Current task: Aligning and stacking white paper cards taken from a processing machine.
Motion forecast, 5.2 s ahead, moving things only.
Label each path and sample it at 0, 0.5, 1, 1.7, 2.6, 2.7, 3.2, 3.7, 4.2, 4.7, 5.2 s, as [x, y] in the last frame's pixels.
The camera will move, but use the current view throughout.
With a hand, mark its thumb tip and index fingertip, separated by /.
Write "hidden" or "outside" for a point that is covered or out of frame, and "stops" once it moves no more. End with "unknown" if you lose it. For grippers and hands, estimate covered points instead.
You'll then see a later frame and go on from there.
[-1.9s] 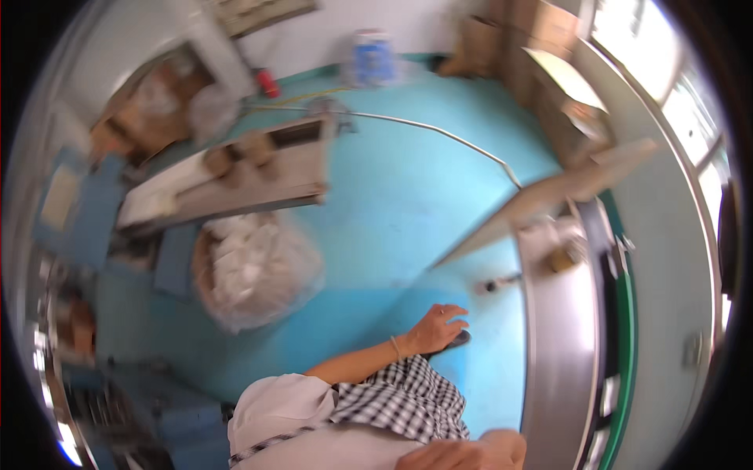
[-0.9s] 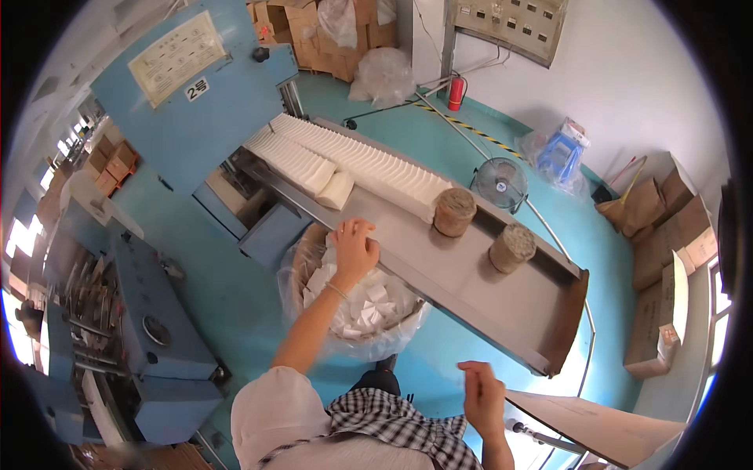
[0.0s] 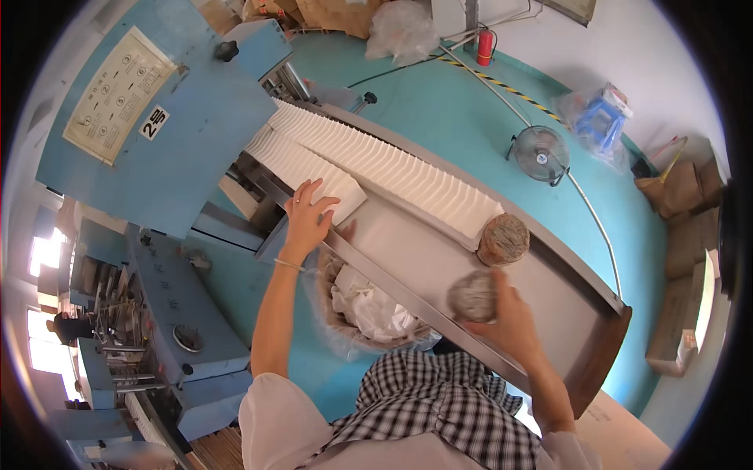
long row of folded white paper: [391, 172] [391, 172] [399, 172] [399, 187] [408, 183] [411, 185] [488, 227] [512, 248] [517, 236] [604, 273] hidden
gray cylindrical weight: [475, 297] [368, 185] [368, 185] [368, 185] [368, 185] [368, 185] [368, 185] [368, 185] [368, 185] [368, 185] hidden
left hand: [327, 212]/[336, 202] [420, 236]/[419, 211] [478, 237]/[482, 211] [334, 131]/[317, 131] [338, 128]/[323, 133] [343, 129]/[326, 134] [447, 185]/[411, 158] [449, 234]/[421, 181] [478, 232]/[481, 184] [586, 233]/[630, 198] unknown
right hand: [468, 327]/[498, 268] [449, 278]/[461, 219] [500, 270]/[505, 254] [485, 223]/[482, 220] [479, 213]/[485, 211] [487, 211]/[488, 210] [553, 263]/[566, 253] [571, 322]/[604, 304] [556, 288]/[587, 268] [609, 384]/[655, 390] unknown

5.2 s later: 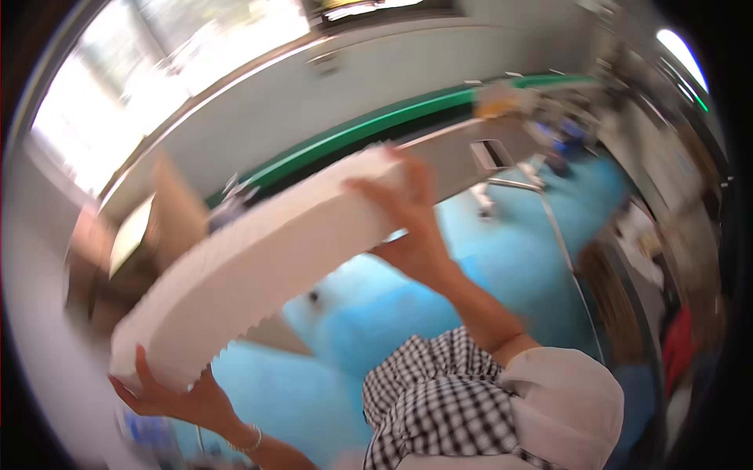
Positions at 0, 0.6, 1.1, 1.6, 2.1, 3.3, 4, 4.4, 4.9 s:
long row of folded white paper: [253, 258] [386, 216] [395, 233] [373, 237] [365, 246] [349, 248] [341, 257] [340, 259] [333, 267]
small folded white paper bundle: hidden hidden hidden hidden [423, 113] [424, 70] stops
small folded white paper bundle: hidden hidden hidden hidden hidden hidden [373, 106] [375, 88] [375, 88]
left hand: [181, 344]/[131, 345] [345, 237]/[323, 220] [349, 273]/[313, 266] [357, 250]/[335, 235] [433, 208]/[420, 200] [425, 225]/[407, 190] [412, 227]/[399, 206] [410, 226]/[396, 207] [404, 232]/[390, 214]
right hand: [348, 239]/[349, 185] [423, 205]/[420, 179] [457, 212]/[468, 194] [431, 197]/[442, 208] [441, 202]/[440, 206] [421, 205]/[425, 206] [414, 218]/[418, 223] [410, 204]/[414, 207] [414, 201]/[415, 206]

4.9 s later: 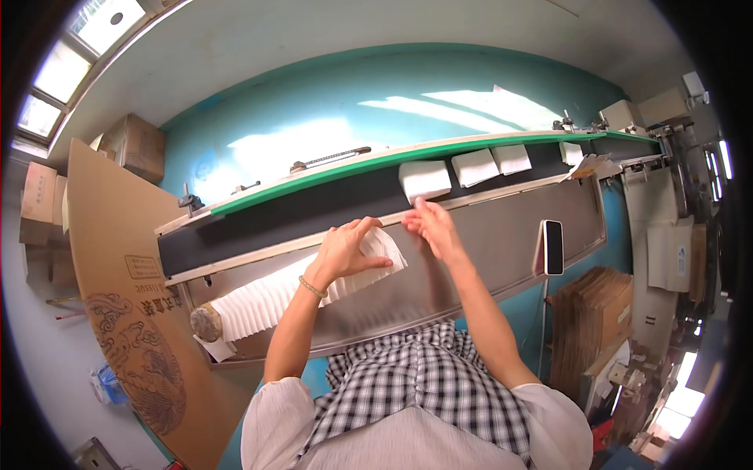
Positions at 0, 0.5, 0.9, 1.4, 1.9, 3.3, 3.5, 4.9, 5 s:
long row of folded white paper: [294, 288] [288, 290] [283, 292] [271, 297] [268, 299] [257, 303] [251, 306] stops
small folded white paper bundle: hidden hidden [381, 251] [420, 182] [420, 182] hidden hidden hidden hidden
left hand: [390, 265]/[376, 226] [382, 272]/[368, 234] [371, 279]/[356, 237] [360, 286]/[348, 237] [357, 283]/[343, 240] [341, 286]/[327, 245] [336, 288]/[323, 239] [317, 298]/[302, 254] [317, 298]/[302, 254]
right hand: [411, 211]/[408, 212] [409, 217]/[405, 219] [384, 253]/[385, 247] [369, 253]/[369, 253] [375, 247]/[374, 252] [340, 246]/[347, 241] [328, 260]/[336, 254] [317, 264]/[321, 263] [321, 264]/[322, 268]

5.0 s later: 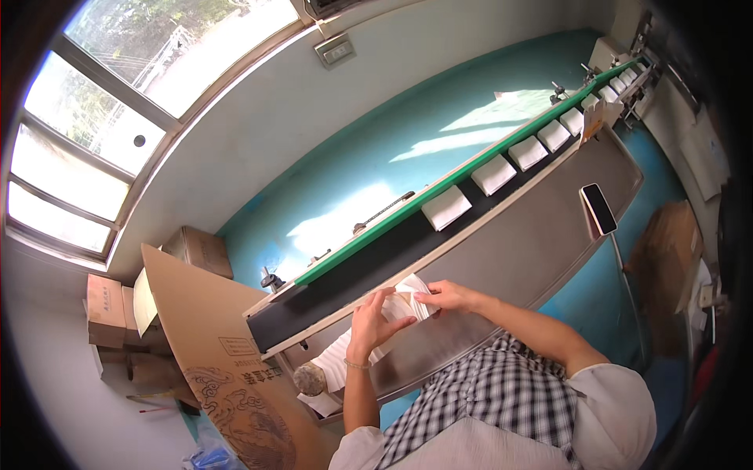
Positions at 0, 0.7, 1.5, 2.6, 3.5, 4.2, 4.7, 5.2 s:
left hand: [415, 322]/[392, 289] [409, 322]/[386, 289] [400, 322]/[379, 295] [381, 332]/[362, 304] [383, 339]/[363, 308] [378, 347]/[355, 312] [378, 344]/[350, 314] [341, 375]/[327, 383]
right hand: [411, 292]/[412, 298] [397, 299]/[403, 292] [403, 267]/[403, 271] [378, 311]/[381, 308] [386, 323]/[387, 317] [370, 324]/[376, 316] [379, 305]/[383, 305] [374, 326]/[376, 324]

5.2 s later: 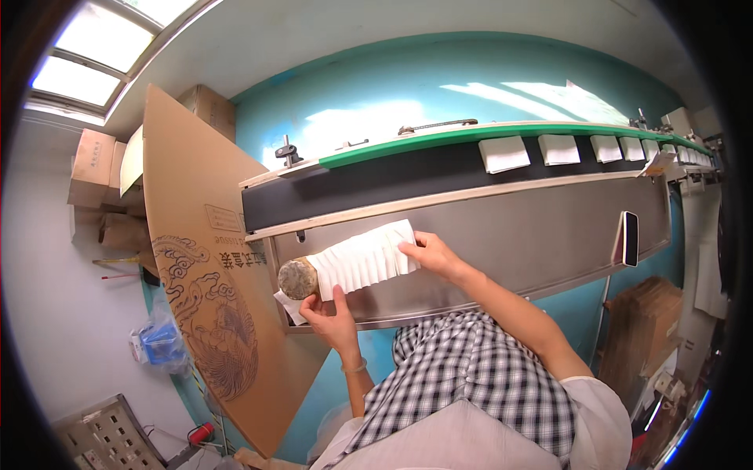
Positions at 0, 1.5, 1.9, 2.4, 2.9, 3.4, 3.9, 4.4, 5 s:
long row of folded white paper: [362, 258] [409, 233] [401, 235] [417, 226] [416, 227] [423, 222] [427, 217] [428, 224] [422, 231]
small folded white paper bundle: hidden hidden [571, 220] [663, 153] stops
small folded white paper bundle: hidden hidden hidden hidden hidden hidden hidden [539, 155] [616, 137]
left hand: [337, 288]/[315, 293] [438, 249]/[388, 211] [433, 247]/[387, 209] [445, 240]/[393, 206] [445, 242]/[396, 204] [456, 239]/[410, 203] [457, 234]/[414, 195] [450, 237]/[407, 200] [450, 245]/[399, 212]
right hand: [399, 242]/[397, 241] [439, 228]/[445, 240] [449, 219]/[445, 219] [446, 217]/[443, 229] [449, 215]/[446, 218] [450, 218]/[447, 220] [449, 209]/[450, 216] [476, 187]/[468, 192] [466, 204]/[460, 207]

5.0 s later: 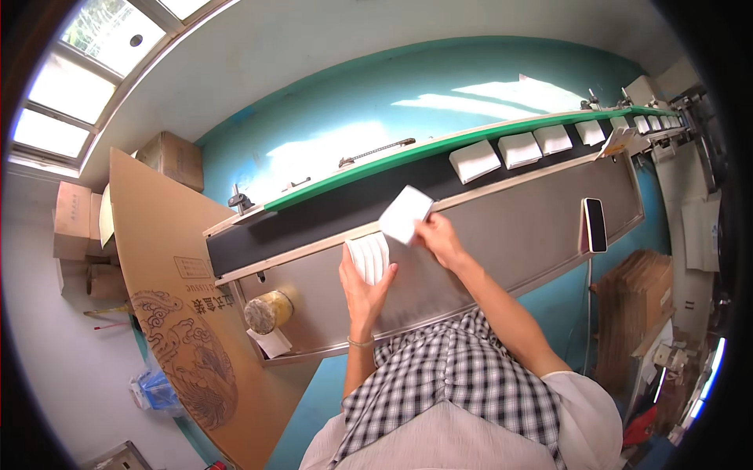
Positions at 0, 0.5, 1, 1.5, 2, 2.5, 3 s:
long row of folded white paper: [368, 257] [375, 260] [378, 253] [384, 254] [382, 257] [393, 254] [417, 180]
small folded white paper bundle: [405, 214] [514, 145] stops
small folded white paper bundle: hidden [394, 256] [475, 158] stops
small folded white paper bundle: hidden hidden [382, 248] [419, 169] stops
small folded white paper bundle: hidden hidden hidden hidden [391, 247] [431, 175] [431, 175]
left hand: [396, 268]/[344, 244] [396, 269]/[350, 244] [394, 266]/[360, 245] [388, 262]/[371, 243] [399, 266]/[367, 244] [402, 267]/[380, 242] [381, 272]/[357, 253]
right hand: [409, 225]/[405, 228] [396, 257]/[395, 254] [392, 250]/[392, 254] [387, 240]/[391, 241] [389, 241]/[388, 247] [406, 228]/[403, 232] [424, 241]/[424, 240]

